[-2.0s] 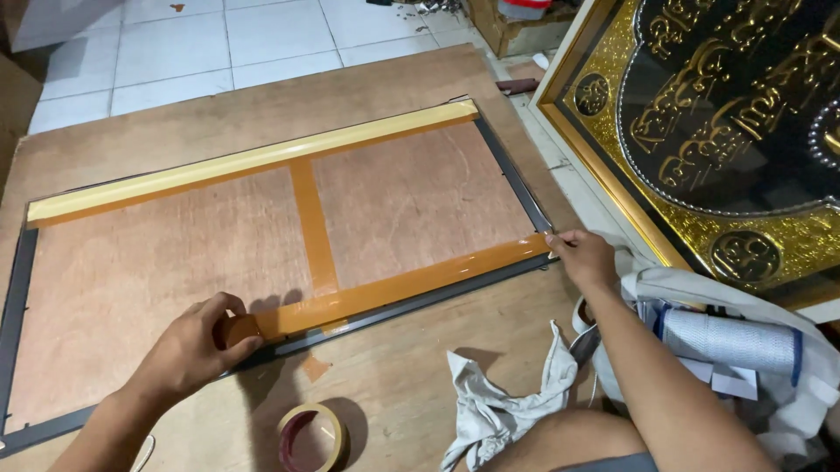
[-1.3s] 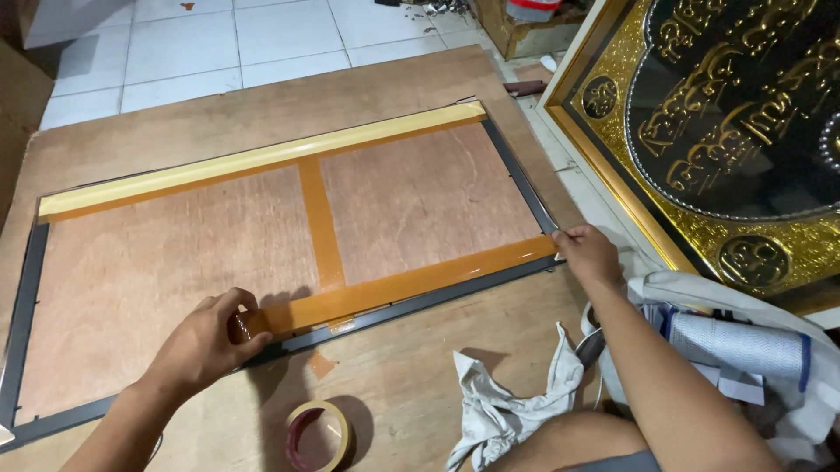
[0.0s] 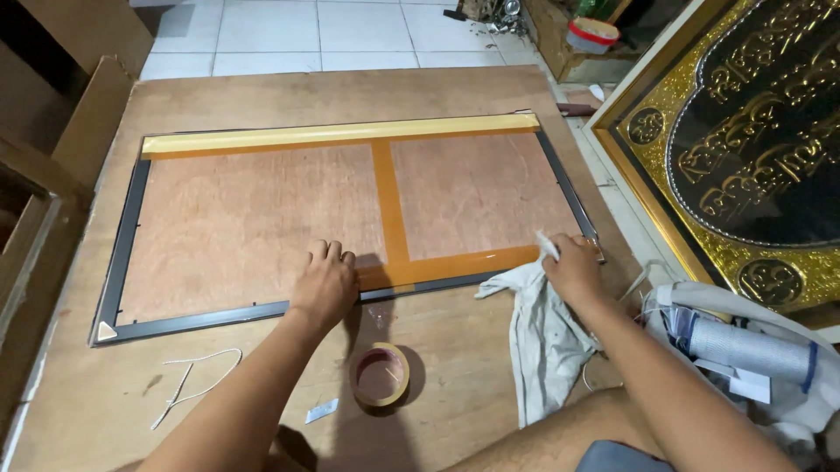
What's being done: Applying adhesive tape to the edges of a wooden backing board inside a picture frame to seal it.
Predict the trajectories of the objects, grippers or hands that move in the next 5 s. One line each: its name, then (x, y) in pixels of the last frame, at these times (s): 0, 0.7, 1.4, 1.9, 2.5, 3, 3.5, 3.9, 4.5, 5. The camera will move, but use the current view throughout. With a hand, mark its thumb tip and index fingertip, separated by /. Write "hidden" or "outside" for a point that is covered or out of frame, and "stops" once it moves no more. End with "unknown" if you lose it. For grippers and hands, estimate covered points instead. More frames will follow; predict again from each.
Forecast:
light grey cloth rag: (545, 328) (551, 347) (550, 333) (546, 341) (546, 331) (551, 332) (453, 326) (523, 331) (462, 354) (560, 307)
left hand: (352, 286)/(343, 267) (353, 288)/(342, 269) (348, 290)/(335, 270) (349, 288)/(338, 267) (350, 289)/(338, 267) (351, 287)/(341, 267) (356, 280)/(345, 266) (357, 280)/(348, 264) (358, 281)/(349, 269) (357, 283)/(354, 281)
right hand: (546, 257)/(549, 242) (563, 280)/(559, 248) (567, 264)/(571, 241) (563, 284)/(570, 258) (566, 273)/(572, 246) (566, 276)/(580, 248) (380, 307)/(374, 274) (535, 300)/(529, 262) (435, 303)/(418, 271) (586, 264)/(590, 238)

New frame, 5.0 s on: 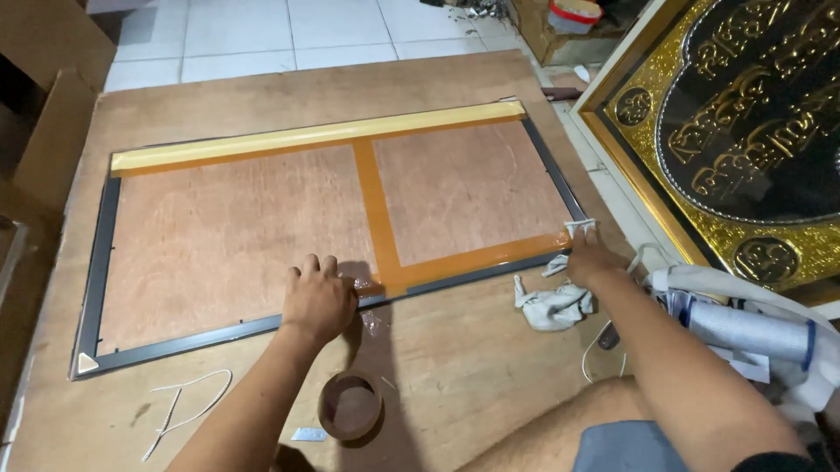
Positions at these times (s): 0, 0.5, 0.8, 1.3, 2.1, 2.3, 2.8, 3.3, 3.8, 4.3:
brown packing tape roll: (349, 288) (353, 289) (345, 292) (212, 309) outside outside outside outside outside outside
light grey cloth rag: (556, 299) (504, 328) (439, 333) (442, 362) (436, 354) (432, 352) stops
left hand: (346, 296)/(343, 294) (349, 293)/(347, 279) (348, 300)/(339, 271) (206, 310)/(222, 286) outside outside (5, 364)/outside outside outside (5, 376)/outside
right hand: (580, 256)/(582, 228) (495, 293)/(488, 257) (382, 327)/(373, 309) (413, 315)/(391, 284) (406, 312)/(390, 277) (405, 311)/(391, 279) (408, 312)/(392, 278) (408, 312)/(393, 277) (416, 311)/(399, 276) (413, 307)/(399, 273)

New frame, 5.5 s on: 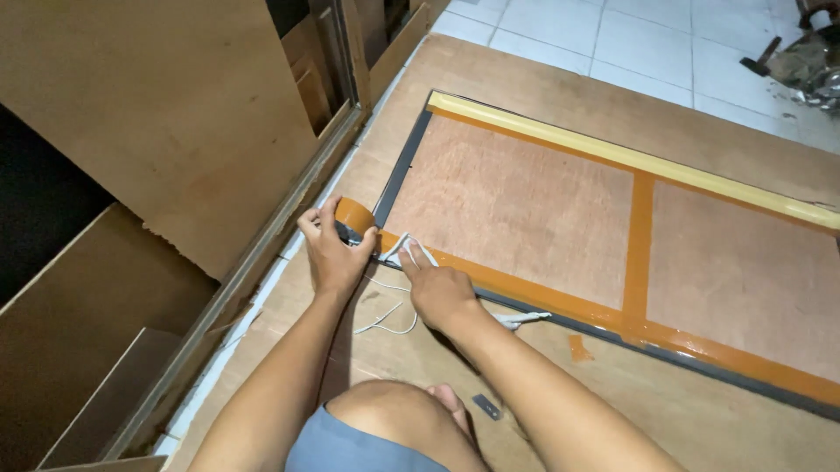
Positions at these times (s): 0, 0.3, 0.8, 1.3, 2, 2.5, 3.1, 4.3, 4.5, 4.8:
brown packing tape roll: (353, 222) (352, 223) (347, 217) (348, 218) (327, 216) (326, 216) (334, 217) stops
light grey cloth rag: (453, 291) (574, 366) (579, 380) (429, 316) (415, 314) (412, 316) (507, 353) (461, 339) (495, 353) (552, 331)
left hand: (375, 234)/(338, 197) (377, 235)/(339, 198) (357, 231)/(322, 200) (365, 232)/(330, 199) (346, 232)/(311, 198) (347, 234)/(313, 199) (371, 245)/(319, 202) (359, 244)/(316, 202) (357, 240)/(316, 202) (362, 245)/(320, 205)
right hand: (428, 283)/(405, 253) (615, 359)/(607, 322) (587, 353)/(560, 303) (407, 275)/(384, 245) (393, 255)/(369, 235) (393, 260)/(365, 240) (539, 323)/(532, 296) (426, 291)/(391, 258) (508, 319)/(476, 280) (512, 358)/(499, 316)

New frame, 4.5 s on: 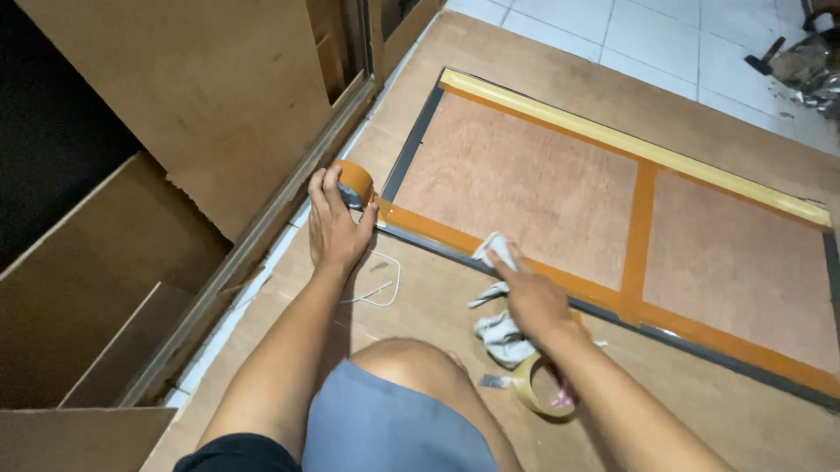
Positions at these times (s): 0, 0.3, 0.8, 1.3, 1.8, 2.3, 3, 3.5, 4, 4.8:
brown packing tape roll: (352, 185) (355, 190) (353, 192) (340, 181) (334, 178) (337, 179) (379, 185) (679, 342) (644, 409) (644, 409)
yellow tape roll with pink core: (546, 387) (546, 387) (546, 387) (546, 387) (546, 387) (546, 387) (546, 387) (546, 387) (546, 387) (626, 366)
light grey cloth rag: (503, 328) (561, 308) (554, 320) (554, 320) (554, 320) (554, 320) (554, 320) (554, 320) (590, 318) (476, 332)
small razor blade: (495, 382) (495, 382) (486, 387) (417, 221) (367, 205) (385, 182) (695, 357) (658, 387) hidden hidden
left hand: (376, 210)/(339, 169) (380, 216)/(342, 172) (377, 211)/(338, 173) (355, 193)/(321, 165) (349, 189)/(316, 163) (350, 189)/(319, 165) (395, 188)/(351, 154) (689, 379)/(655, 347) (574, 354)/(594, 323) (626, 352)/(626, 346)
right hand: (521, 293)/(490, 255) (525, 329)/(515, 289) (492, 390)/(492, 376) (424, 230)/(422, 218) (373, 200)/(367, 204) (389, 169)/(387, 175) (709, 369)/(702, 354) (664, 403)/(664, 397) (675, 371)/(671, 364) (697, 370)/(672, 349)

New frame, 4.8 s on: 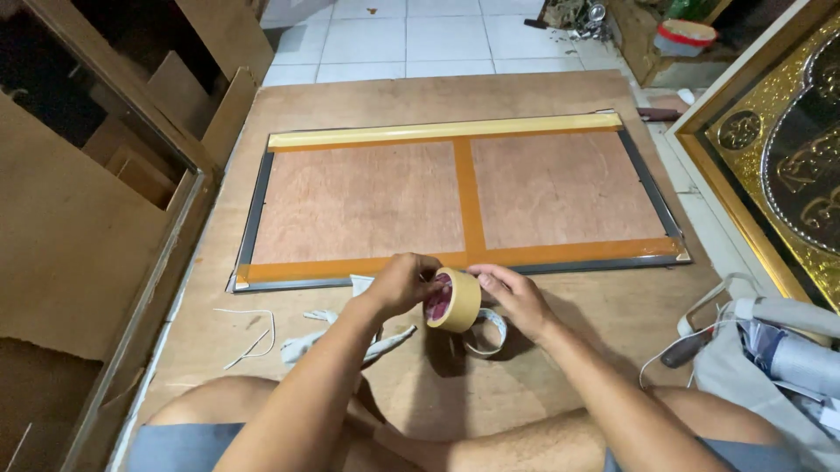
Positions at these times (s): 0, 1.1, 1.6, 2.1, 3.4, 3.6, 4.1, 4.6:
yellow tape roll with pink core: (451, 300) (461, 237) (482, 252) (480, 252) (478, 256) stops
left hand: (438, 289)/(440, 285) (464, 257)/(454, 216) (478, 267)/(489, 248) (490, 260)/(490, 255) (482, 251)/(481, 250) stops
right hand: (478, 277)/(466, 269) (626, 199)/(651, 175) (698, 231)/(700, 230) (688, 245)/(693, 250) stops

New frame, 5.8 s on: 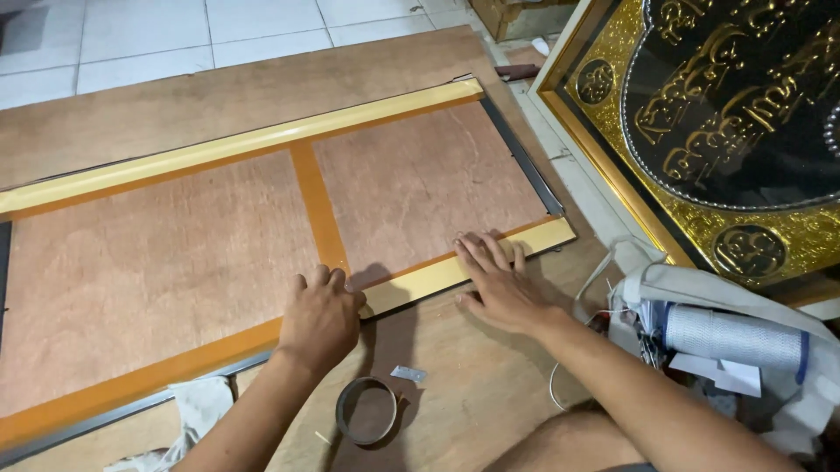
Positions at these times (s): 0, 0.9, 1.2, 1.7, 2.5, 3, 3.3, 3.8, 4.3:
yellow tape roll with pink core: (358, 305) (362, 307) (364, 308) (362, 302) outside outside outside outside outside
light grey cloth rag: (190, 420) (190, 420) (190, 420) (190, 420) (190, 420) outside outside stops
left hand: (346, 308)/(350, 308) (356, 309)/(353, 312) (355, 310)/(350, 311) (351, 314)/(359, 278) outside outside outside outside outside
right hand: (461, 293)/(455, 245) (519, 272)/(545, 237) (416, 338)/(435, 278) (404, 361)/(407, 296) (353, 352)/(349, 315) outside outside outside outside

